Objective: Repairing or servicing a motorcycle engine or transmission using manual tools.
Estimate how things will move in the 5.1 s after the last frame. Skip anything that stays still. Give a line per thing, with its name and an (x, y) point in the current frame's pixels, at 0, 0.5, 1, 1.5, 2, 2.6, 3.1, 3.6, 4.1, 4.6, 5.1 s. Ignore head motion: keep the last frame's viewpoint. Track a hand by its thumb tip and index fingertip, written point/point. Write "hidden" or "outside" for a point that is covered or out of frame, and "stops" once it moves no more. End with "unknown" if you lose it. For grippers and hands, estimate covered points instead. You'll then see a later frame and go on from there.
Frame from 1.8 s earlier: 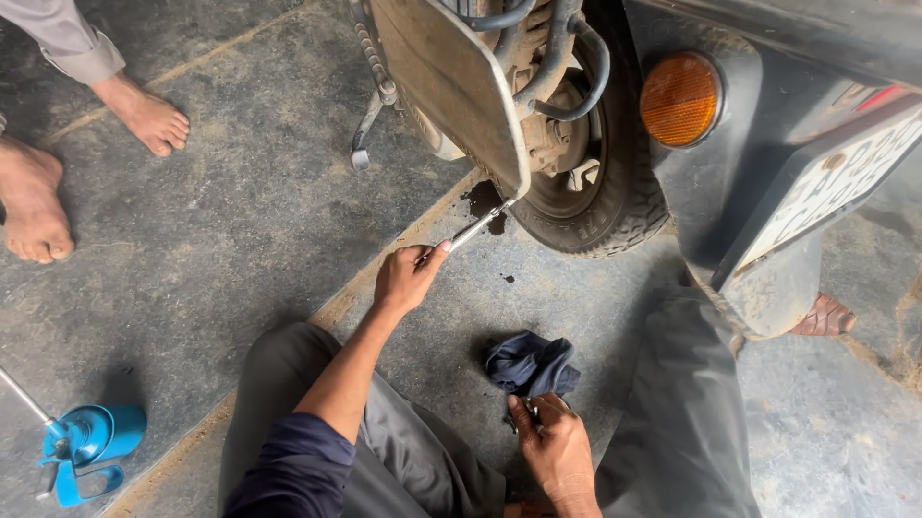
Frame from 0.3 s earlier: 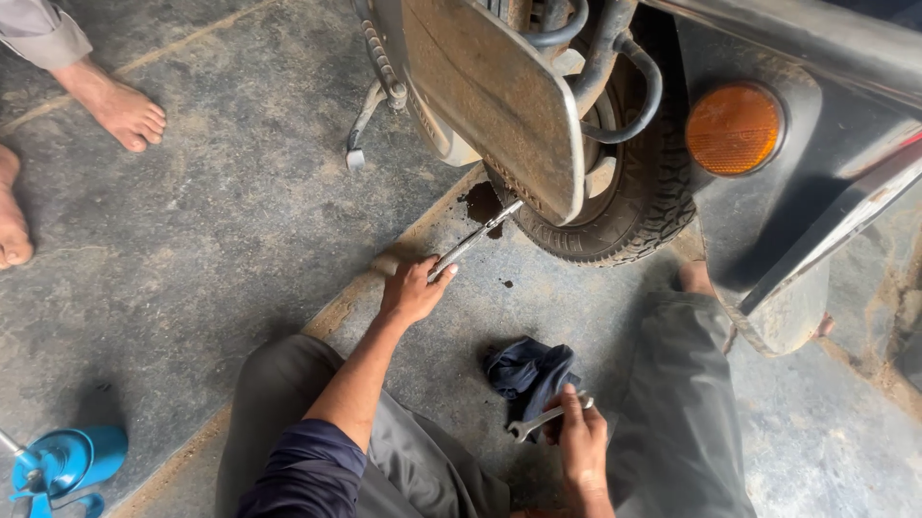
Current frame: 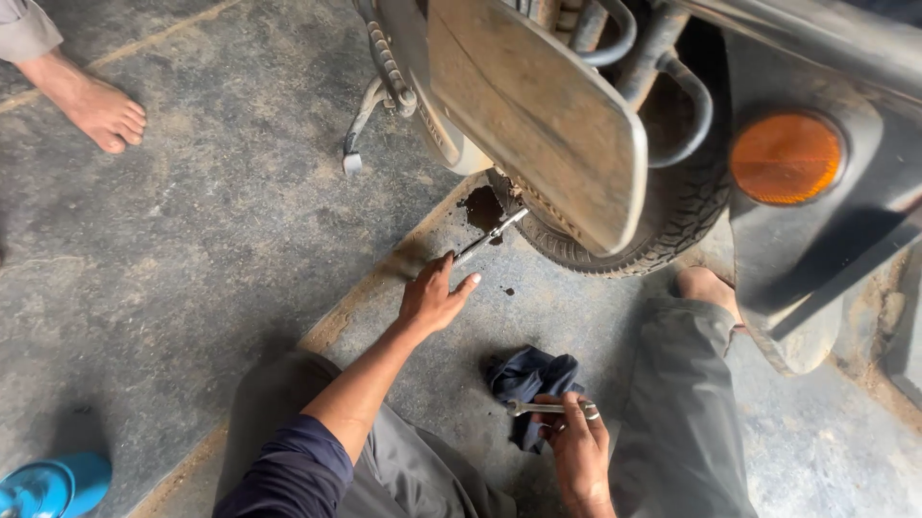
silver open-ended spanner: (550, 409) (565, 237) (547, 216) (517, 237) (532, 226) (533, 222) (534, 221) (519, 234) (518, 228) (526, 233) (545, 216)
left hand: (474, 276)/(446, 252) (471, 277)/(460, 277) (467, 273)/(463, 269) stops
right hand: (576, 395)/(555, 395) (572, 231)/(580, 222) (550, 205)/(556, 203) (489, 238)/(496, 234) (522, 229)/(519, 235) (542, 215)/(546, 215) (538, 214)/(542, 213) (496, 231)/(503, 230) (508, 226)/(516, 230) (521, 228)/(526, 232) (565, 210)/(550, 223)

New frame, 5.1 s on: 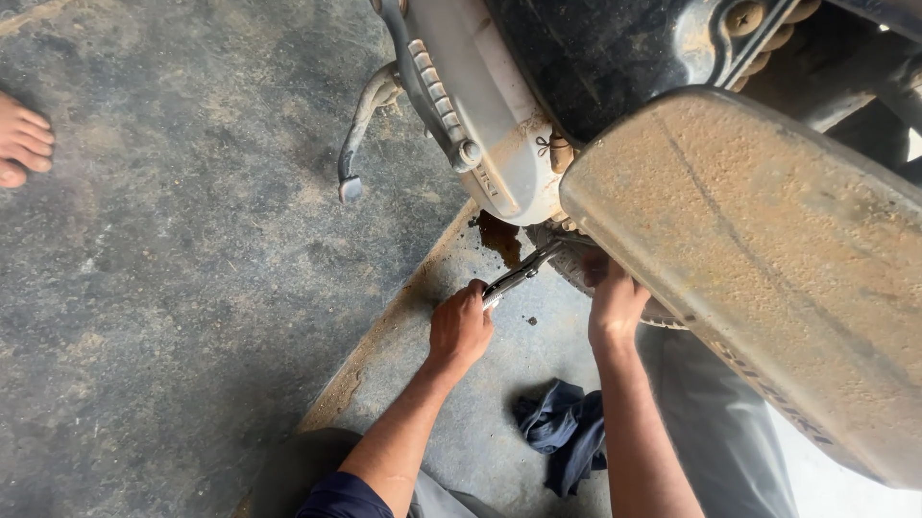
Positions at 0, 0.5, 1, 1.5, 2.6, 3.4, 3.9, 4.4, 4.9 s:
silver open-ended spanner: (591, 246) (540, 268) (594, 248) (587, 239) (593, 241) (594, 243) (560, 284) (595, 246) (600, 253)
right hand: (618, 242)/(595, 254) (535, 292)/(526, 273) (623, 243)/(598, 254) (608, 229)/(590, 233) (611, 231)/(602, 227) (623, 240)/(614, 236) (547, 278)/(541, 270) (619, 245)/(601, 252) (599, 240)/(582, 260)

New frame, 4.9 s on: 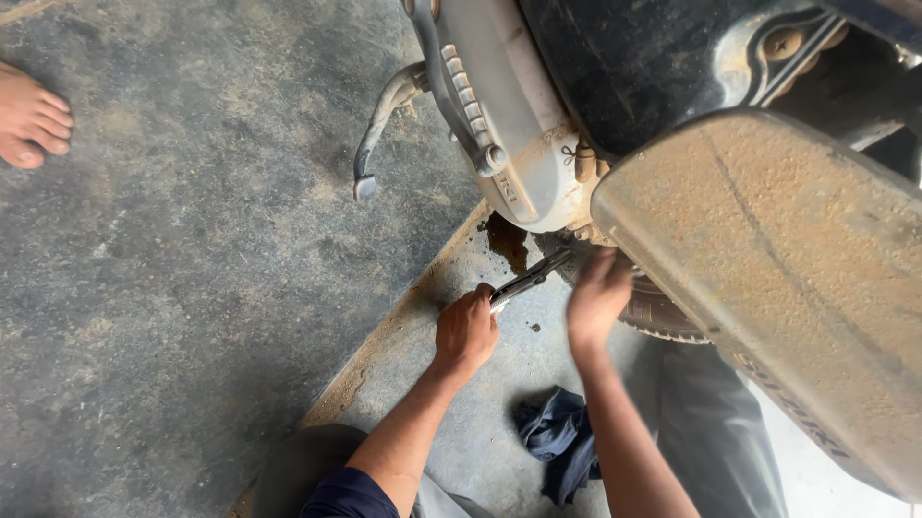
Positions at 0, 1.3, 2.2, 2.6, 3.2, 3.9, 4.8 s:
right hand: (609, 249)/(590, 268) (634, 235)/(619, 236) (637, 246)/(632, 238) (622, 246)/(618, 238) (603, 269)/(604, 266) (628, 238)/(619, 237) (633, 246)/(618, 243)

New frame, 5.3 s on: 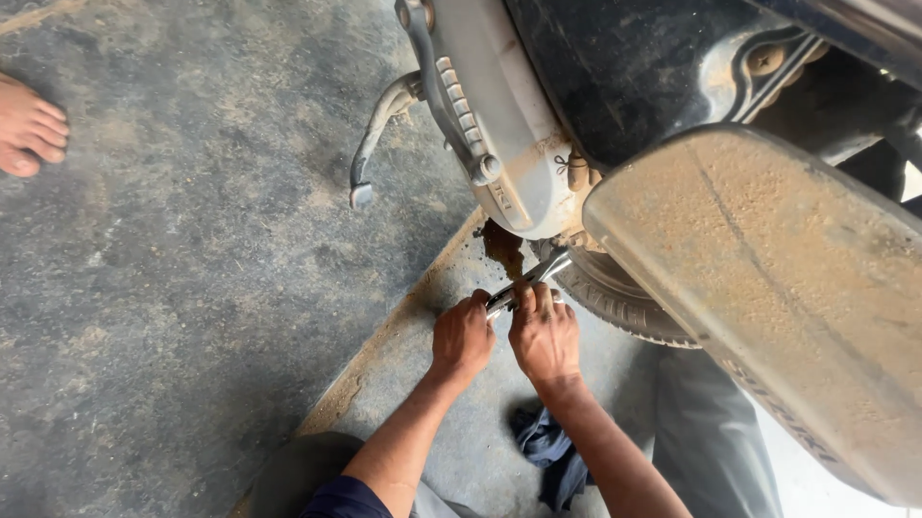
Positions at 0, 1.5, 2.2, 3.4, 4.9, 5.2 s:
silver open-ended spanner: (540, 278) (602, 263) (560, 283) (532, 272) (590, 283) (604, 257)
right hand: (523, 300)/(524, 285) (622, 262)/(606, 263) (548, 287)/(543, 274) (510, 300)/(513, 281) (585, 284)/(588, 279) (632, 251)/(617, 252)

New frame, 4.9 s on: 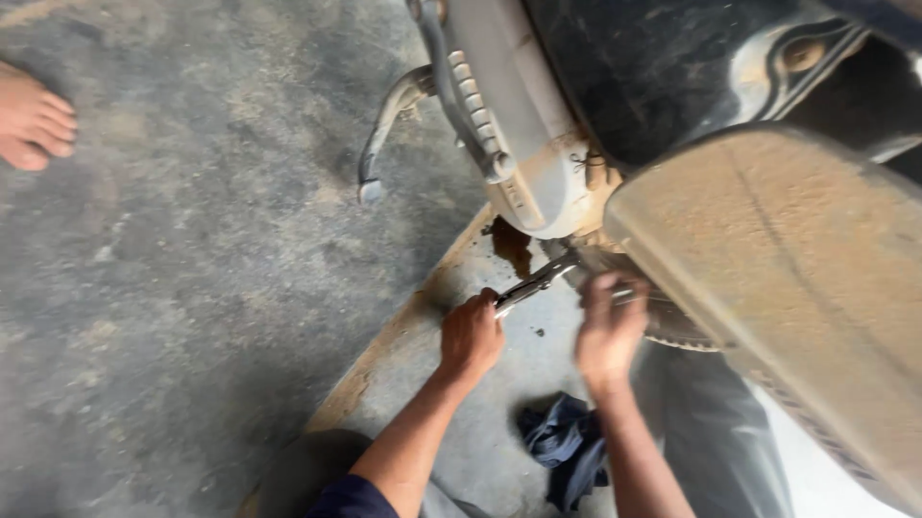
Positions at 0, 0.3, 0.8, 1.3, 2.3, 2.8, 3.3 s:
steel locking pliers: (523, 291) (529, 286) (528, 286) (519, 292) (536, 304) (539, 301) (540, 308)
silver open-ended spanner: (605, 281) (619, 253) (603, 279) (582, 350) (549, 466) (563, 442) (558, 439)
left hand: (496, 313)/(491, 302) (496, 309)/(494, 300) (493, 311)/(493, 303) (499, 320)/(487, 315) (536, 342)/(493, 343) (554, 323)/(517, 324) (556, 321)/(518, 322)
right hand: (600, 281)/(603, 277) (648, 247)/(632, 248) (589, 267)/(582, 260) (648, 288)/(619, 300) (576, 456)/(562, 465) (593, 433)/(578, 455) (598, 431)/(578, 441)

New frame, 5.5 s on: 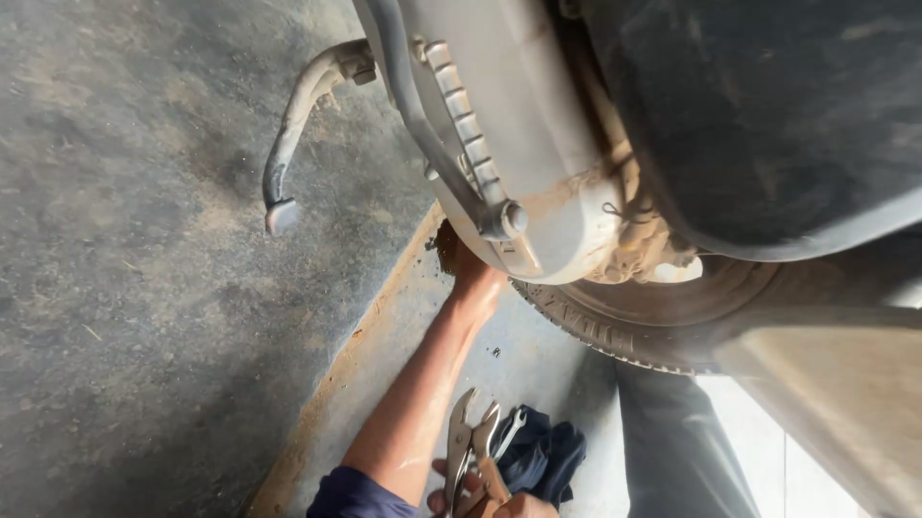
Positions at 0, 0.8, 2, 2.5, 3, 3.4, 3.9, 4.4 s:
steel locking pliers: (467, 458) (490, 296) (495, 294) (498, 294) (487, 295) (487, 299) (504, 365) (481, 389)
left hand: (518, 225)/(517, 227) (500, 251)/(463, 280) (498, 343)/(473, 320) (508, 331)/(464, 309) (505, 331)/(453, 314) (511, 327)/(455, 333) (498, 402)/(474, 390) (467, 416)/(443, 422)
right hand: (524, 492)/(446, 460) (495, 323)/(477, 299) (473, 300)/(469, 293) (475, 288)/(473, 285) (461, 280)/(460, 289) (476, 358)/(474, 342) outside (471, 501)/(423, 473)

